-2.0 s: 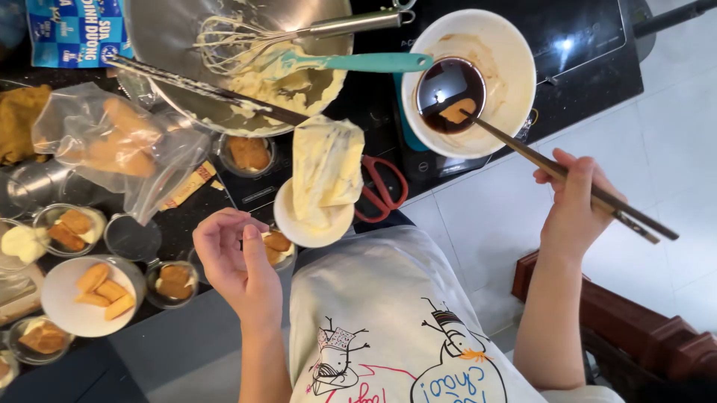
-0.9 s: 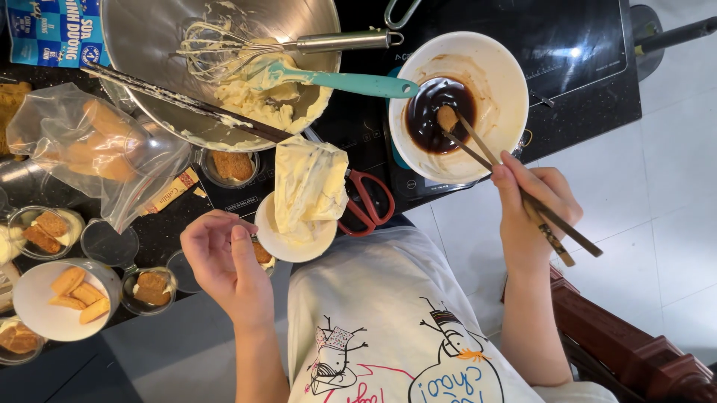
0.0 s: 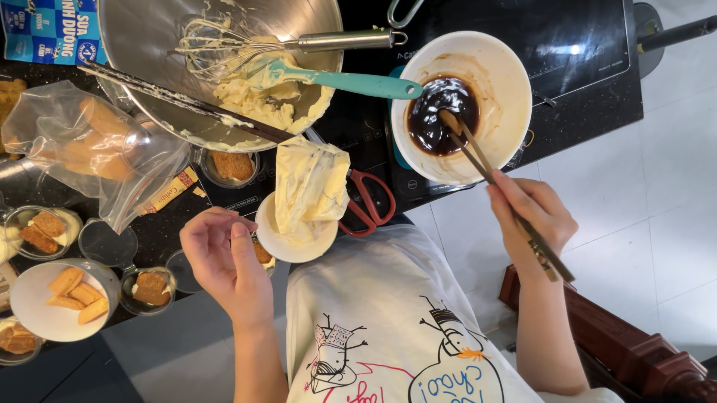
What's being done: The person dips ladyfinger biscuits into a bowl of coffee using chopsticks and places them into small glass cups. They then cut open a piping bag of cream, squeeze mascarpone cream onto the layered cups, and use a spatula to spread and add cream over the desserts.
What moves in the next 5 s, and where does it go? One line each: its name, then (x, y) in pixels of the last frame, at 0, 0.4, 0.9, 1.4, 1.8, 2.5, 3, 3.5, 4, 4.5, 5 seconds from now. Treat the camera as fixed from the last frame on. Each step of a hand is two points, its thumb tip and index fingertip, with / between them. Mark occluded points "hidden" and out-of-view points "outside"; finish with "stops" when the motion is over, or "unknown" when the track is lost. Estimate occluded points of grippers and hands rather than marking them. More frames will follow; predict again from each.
wooden chopsticks pair: (506, 201) (538, 194) (538, 178) (532, 165) (516, 199) (491, 177) (499, 172) (509, 175) (394, 183) (108, 207) (31, 271)
ladyfinger biscuit piece: (449, 120) (451, 115) (438, 110) (419, 106) (419, 106) (404, 107) (420, 104) (436, 103) (299, 119) (44, 214) outside
left hand: (239, 225)/(225, 220) (236, 230)/(222, 226) (218, 250)/(202, 248) (141, 301)/(121, 300) (63, 312)/(47, 311) (97, 279)/(78, 274) (96, 273)/(83, 273) (91, 277)/(71, 272) outside outside outside
right hand: (486, 188)/(496, 172) (533, 173)/(536, 159) (542, 166)/(545, 147) (540, 157)/(557, 136) (522, 179)/(509, 179) (493, 163)/(501, 150) (514, 164)/(516, 150) (522, 167)/(524, 158) (408, 173)/(413, 157) (93, 197)/(103, 180) (25, 261)/(7, 257)

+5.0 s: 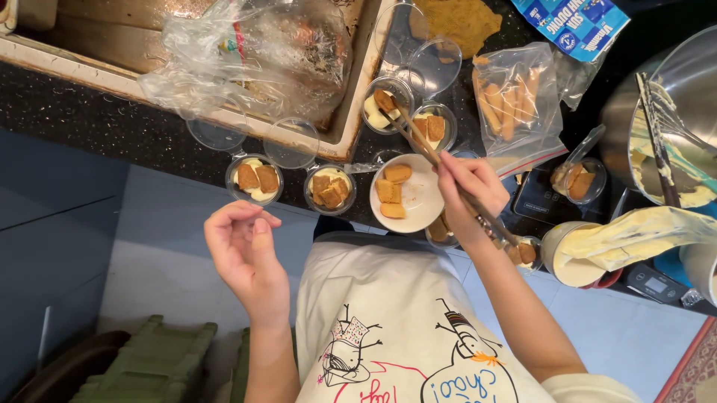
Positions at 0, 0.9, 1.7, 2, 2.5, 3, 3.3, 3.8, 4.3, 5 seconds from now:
wooden chopsticks pair: (450, 177) (503, 231) (477, 228) (458, 238) (469, 233) (545, 300) (672, 372) outside outside outside
ladyfinger biscuit piece: (383, 190) (383, 190) (384, 178) (388, 176) (398, 174) (468, 217) (617, 271) outside outside outside
left hand: (262, 221)/(250, 213) (285, 207)/(271, 198) (296, 209)/(284, 200) (303, 206)/(290, 197) (321, 202)/(309, 192) (404, 217)/(397, 205) (514, 257)/(512, 246) (646, 292)/(650, 285) (660, 293)/(657, 284) (641, 285)/(638, 275)
right hand: (445, 163)/(446, 152) (498, 219)/(487, 215) (472, 218)/(462, 213) (443, 232)/(444, 219) (467, 223)/(464, 208) (558, 300)/(568, 279) (694, 381)/(708, 374) outside outside outside

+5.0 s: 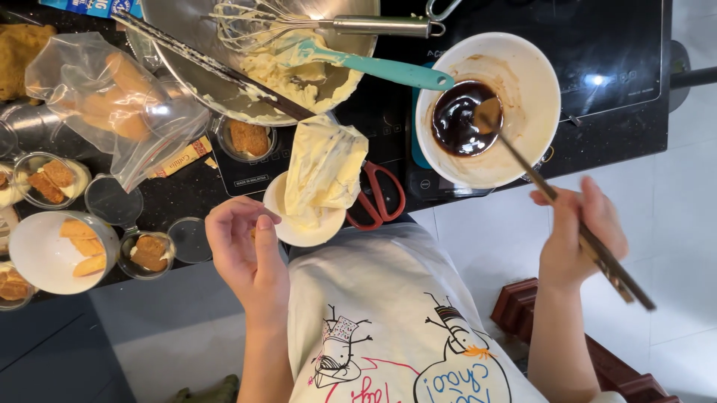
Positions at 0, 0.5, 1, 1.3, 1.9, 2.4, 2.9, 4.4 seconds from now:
wooden chopsticks pair: (569, 217) (547, 223) (450, 194) (166, 199) (152, 150) (136, 136) (140, 139) (89, 233)
ladyfinger biscuit piece: (487, 115) (488, 107) (295, 69) outside (16, 179) outside stops
left hand: (267, 217)/(251, 210) (176, 239)/(157, 234) (5, 298)/outside outside outside outside outside outside
right hand: (569, 196)/(574, 185) (546, 213)/(561, 202) (424, 220)/(426, 204) (112, 204)/(106, 201) (96, 154)/(83, 125) (73, 138)/(60, 111) (70, 132)/(74, 115) (130, 232)/(113, 209)

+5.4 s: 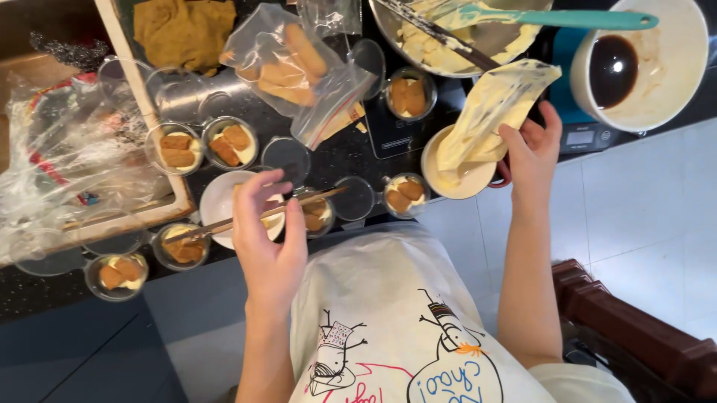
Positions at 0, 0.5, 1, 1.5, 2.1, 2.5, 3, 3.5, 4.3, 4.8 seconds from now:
piping bag of cream: (493, 115) (493, 115) (493, 115) (521, 120) (494, 154) (487, 174) (464, 185) (514, 181) (558, 139) (549, 126)
left hand: (295, 200)/(277, 176) (467, 175)/(459, 148) (501, 122)/(492, 101) (553, 72)/(562, 68) (477, 159)/(500, 157) (478, 198)/(484, 197) (489, 198)/(484, 208) (543, 206)/(552, 207) (596, 153)/(598, 141) (438, 212)/(423, 183)
right hand: (506, 130)/(544, 103) (600, 137)/(594, 111) (583, 159)/(575, 134) (584, 171)/(581, 147) (538, 192)/(543, 163) (496, 205)/(523, 146) (479, 188)/(481, 160) (478, 182)/(522, 119) (520, 147)/(521, 114) (519, 128)/(525, 155)

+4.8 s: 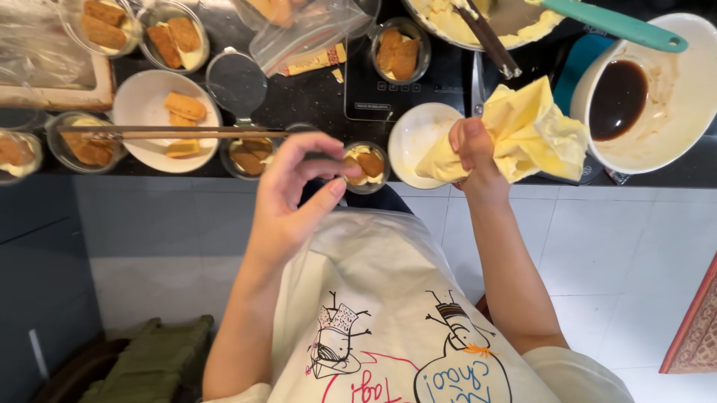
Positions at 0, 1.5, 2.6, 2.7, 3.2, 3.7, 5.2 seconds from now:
piping bag of cream: (513, 137) (453, 173) (453, 155) (453, 158) (453, 172) (457, 159) (415, 140)
left hand: (343, 187)/(336, 149) (338, 171)/(348, 121) (313, 183)/(308, 143) (314, 182)/(309, 142) (316, 181)/(311, 141) (314, 180)/(307, 140) (311, 179)/(303, 139)
right hand: (474, 125)/(474, 159) (428, 148)/(475, 135) (426, 138)/(434, 123) (422, 138)/(436, 125) (423, 146)/(444, 130) (418, 136)/(427, 119) (383, 149)/(400, 126)

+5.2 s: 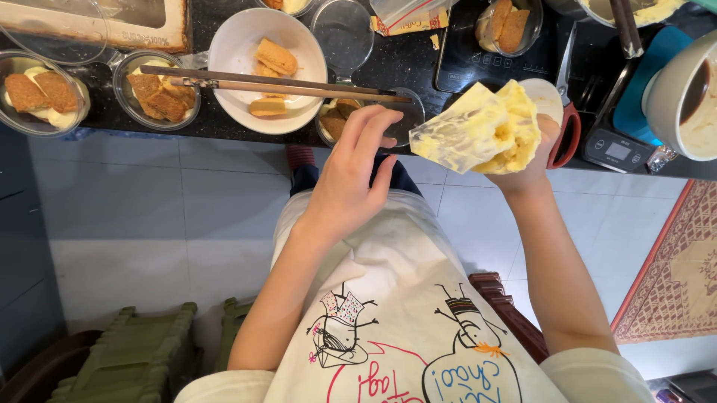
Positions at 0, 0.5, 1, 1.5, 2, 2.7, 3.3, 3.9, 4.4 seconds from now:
piping bag of cream: (484, 129) (488, 118) (484, 125) (487, 143) (497, 121) (487, 132) (491, 121) (492, 112) (488, 118)
left hand: (390, 161)/(397, 116) (382, 160)/(387, 115) (378, 160)/(382, 116) (382, 163)/(391, 119) (376, 164)/(384, 121) (419, 168)/(423, 120) (467, 163)/(466, 84) (473, 142)/(478, 53) (488, 139)/(491, 75)
right hand: (453, 135)/(477, 112) (459, 117)/(484, 95) (463, 114)/(487, 90) (463, 121)/(484, 99) (456, 126)/(471, 107) (454, 142)/(471, 116) (455, 127)/(467, 105) (455, 115)/(465, 88) (455, 125)/(472, 100)

